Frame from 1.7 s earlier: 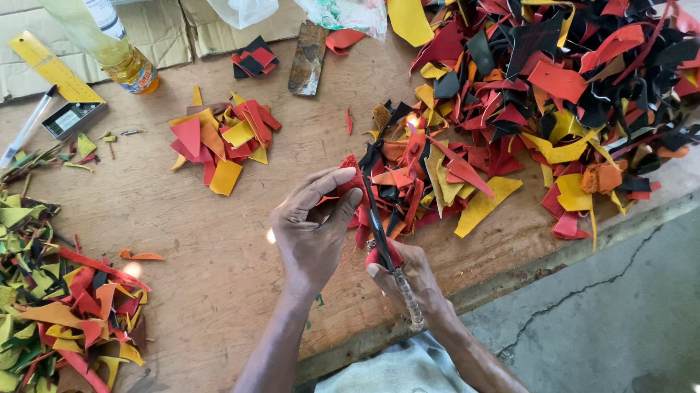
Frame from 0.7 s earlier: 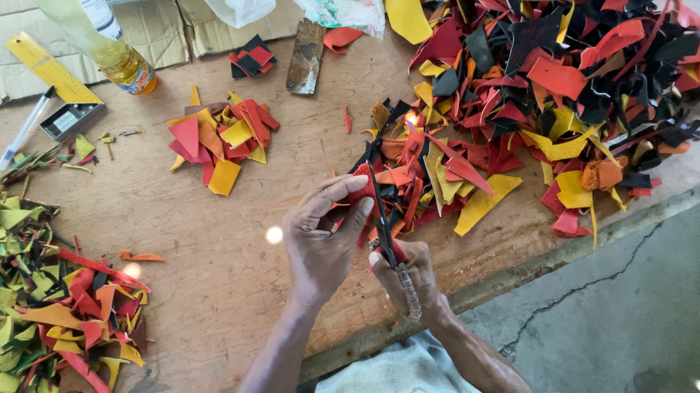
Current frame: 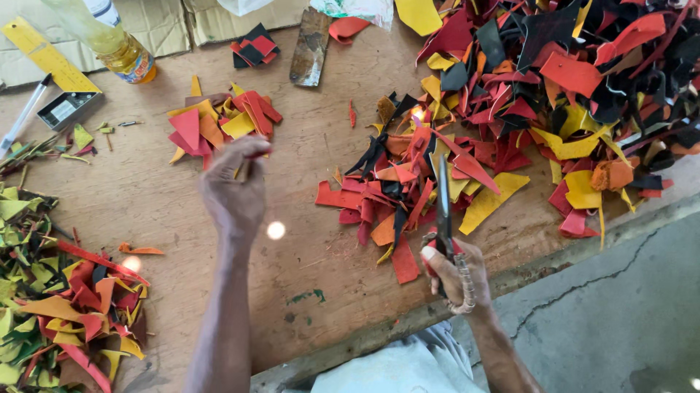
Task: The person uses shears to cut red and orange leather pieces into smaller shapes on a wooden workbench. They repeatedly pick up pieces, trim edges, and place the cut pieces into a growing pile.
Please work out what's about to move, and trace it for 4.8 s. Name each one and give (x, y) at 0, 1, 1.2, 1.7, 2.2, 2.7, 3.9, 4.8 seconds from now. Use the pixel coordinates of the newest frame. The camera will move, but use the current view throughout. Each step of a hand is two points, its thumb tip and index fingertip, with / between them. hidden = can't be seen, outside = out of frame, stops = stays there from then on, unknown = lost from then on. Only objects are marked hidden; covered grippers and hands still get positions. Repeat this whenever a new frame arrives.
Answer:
large metal shears: (445, 231) (469, 232) (470, 233) (444, 247) (428, 248) (430, 236) (430, 245) (374, 255)
small red leather piece: (260, 151) (229, 151) stops
notched red leather piece: (337, 196) (337, 196) (366, 215) (332, 191) (320, 199) (296, 189) (275, 192) (242, 254)
left hand: (265, 159)/(267, 144) (349, 235)/(336, 217) (356, 234)/(346, 215) (338, 205)/(335, 179) (293, 172)/(333, 169) (273, 171)/(324, 165) (325, 202)/(305, 191) (336, 215)/(323, 185)
right hand: (426, 251)/(427, 258) (451, 244)/(445, 248) (449, 245)/(446, 253) (425, 257)/(427, 266) (411, 265)/(416, 274) (415, 255)/(416, 263) (414, 267)/(415, 273) (355, 289)/(370, 277)

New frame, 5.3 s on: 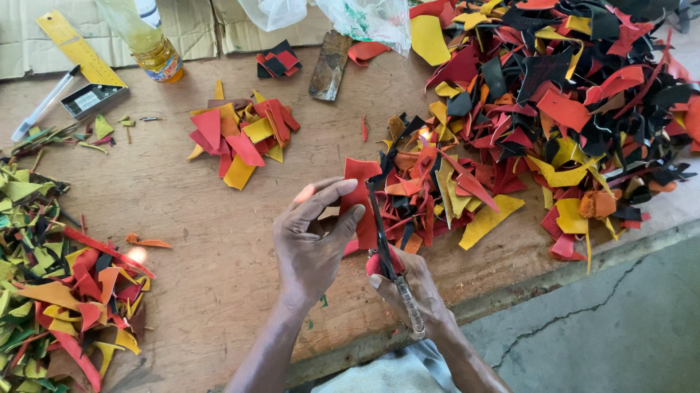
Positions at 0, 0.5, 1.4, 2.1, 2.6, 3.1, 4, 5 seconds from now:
notched red leather piece: (360, 199) (358, 198) (362, 199) (367, 201) (372, 206) (376, 218) (347, 177) (345, 187)
left hand: (360, 212)/(352, 182) (358, 211)/(351, 181) (357, 207)/(355, 181) (362, 207)/(359, 178) (371, 214)/(369, 184) (376, 220)/(374, 193) (354, 202)/(347, 186) (341, 190)/(341, 177)
right hand: (368, 276)/(378, 276) (370, 271)/(377, 275) (370, 265)/(375, 268) (367, 262)/(374, 266) (377, 256)/(388, 267) (374, 249)/(380, 263) (369, 272)/(372, 269) (384, 275)/(385, 274)

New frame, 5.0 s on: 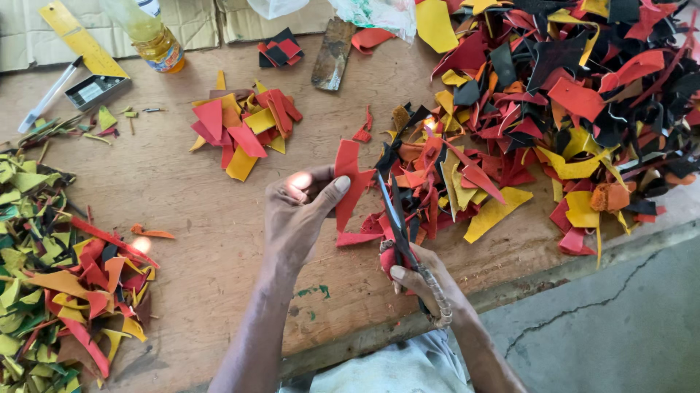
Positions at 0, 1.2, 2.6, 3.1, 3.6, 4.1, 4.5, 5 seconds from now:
large metal shears: (402, 246) (396, 248) (422, 240) (459, 232) (461, 232) (460, 234) (435, 244) (400, 241)
notched red leather piece: (349, 180) (367, 195) (324, 186) (275, 140) stops
angular orange leather piece: (410, 179) (410, 179) (410, 179) (419, 172) (393, 174) (365, 174) (363, 164) (353, 156)
left hand: (345, 183)/(344, 170) (362, 203)/(342, 184) (322, 180)/(317, 167) (406, 182)/(402, 163) (384, 200)/(385, 183) (359, 179)/(367, 174) (360, 181)/(355, 155) (353, 180)/(340, 156)
right hand: (388, 269)/(390, 268) (381, 273)/(395, 267) (406, 264)/(407, 265) (440, 247)/(439, 256) (443, 247)/(438, 250) (441, 247)/(436, 246) (417, 262)/(417, 266) (387, 266)/(392, 267)

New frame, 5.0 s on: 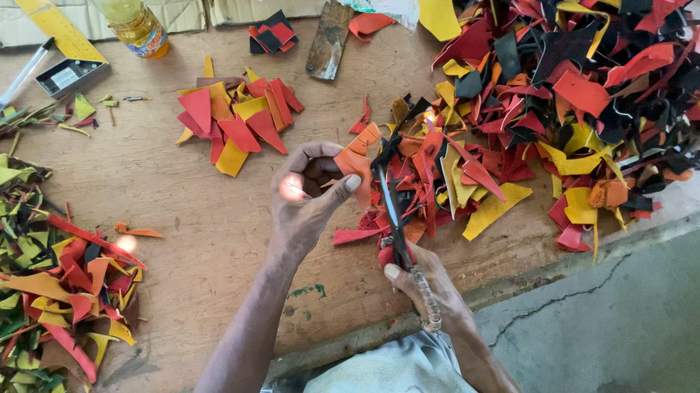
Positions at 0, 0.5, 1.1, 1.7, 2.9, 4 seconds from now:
large metal shears: (399, 242) (391, 244) (386, 245) (386, 244) (384, 240) (393, 235)
angular orange leather piece: (357, 158) (360, 176) (354, 171) (359, 173) (366, 176) (386, 177)
left hand: (353, 180)/(339, 154) (346, 181)/(342, 149) (358, 187)/(346, 155) (361, 187)/(348, 151) (365, 193)/(358, 156) (374, 197)/(370, 167)
right hand: (386, 270)/(390, 269) (379, 274)/(384, 270) (370, 270)/(378, 266) (369, 266)/(378, 266) (370, 259)/(376, 262) (369, 246)/(376, 247)

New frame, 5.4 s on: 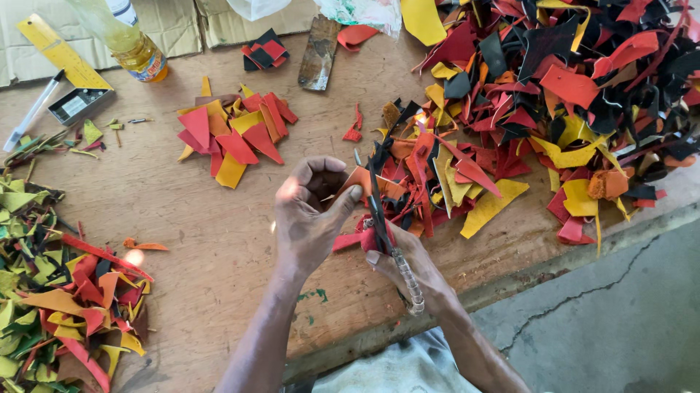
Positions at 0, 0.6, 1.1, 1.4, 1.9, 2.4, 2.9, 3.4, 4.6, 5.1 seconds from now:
large metal shears: (383, 231) (381, 232) (379, 240) (378, 243) (380, 248) (382, 242) (380, 233) (381, 234) (432, 224) (453, 222)
angular orange leather piece: (366, 183) (363, 183) (358, 174) (354, 170) (346, 163) (352, 175) (355, 174) (357, 175) (351, 176) (266, 150)
left hand: (357, 191)/(341, 168) (358, 190)/(353, 175) (342, 176)/(333, 169) (337, 173)/(328, 171) (326, 169)/(320, 168) (340, 181)/(328, 176) (347, 183)/(335, 169) (348, 181)/(335, 165) (277, 162)/(330, 157) (275, 161)/(230, 136)
right hand: (363, 256)/(374, 251) (366, 252)/(367, 253) (369, 273)/(367, 266) (369, 278)/(366, 269) (381, 282)/(375, 254) (373, 274)/(378, 269) (365, 254)/(374, 259) (368, 254)/(379, 263) (416, 241)/(416, 254) (432, 242)/(429, 245)

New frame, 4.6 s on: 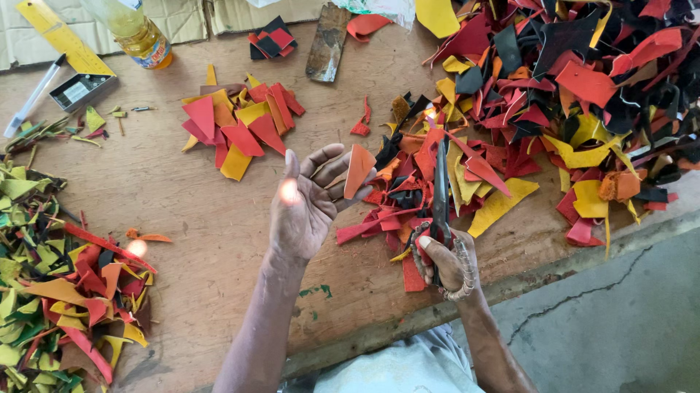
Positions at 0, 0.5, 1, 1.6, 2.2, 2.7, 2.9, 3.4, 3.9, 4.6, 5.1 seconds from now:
large metal shears: (441, 221) (463, 219) (502, 221) (503, 222) (501, 223) (459, 232) (452, 227) (398, 239) (393, 235) (396, 234) (387, 236)
angular orange leather piece: (359, 169) (273, 140) stops
squarish orange leather piece: (407, 231) (407, 231) (407, 231) (407, 231) (403, 224) (400, 218) (384, 205) (376, 183) (375, 185) (356, 176) (361, 171)
bunch of red and black leather scraps: (394, 202) (394, 202) (425, 204) (379, 215) (356, 215) (380, 222) stops
left hand: (285, 153)/(339, 150) (283, 152)/(238, 125) (435, 231)/(441, 181) (355, 255)/(361, 223) (408, 234)/(397, 198) (380, 228)/(362, 176) (374, 216)/(371, 194) (378, 203)/(367, 168) (378, 205)/(368, 168) (355, 192)/(347, 180) (359, 191)/(348, 159)
right hand: (424, 238)/(423, 250) (440, 239)/(437, 242) (479, 229)/(472, 227) (481, 228)/(474, 232) (480, 227)/(473, 228) (440, 247)/(443, 253) (430, 248)/(430, 253) (381, 274)/(388, 264) (377, 259)/(384, 262) (380, 265)/(379, 260) (371, 265)/(382, 263)

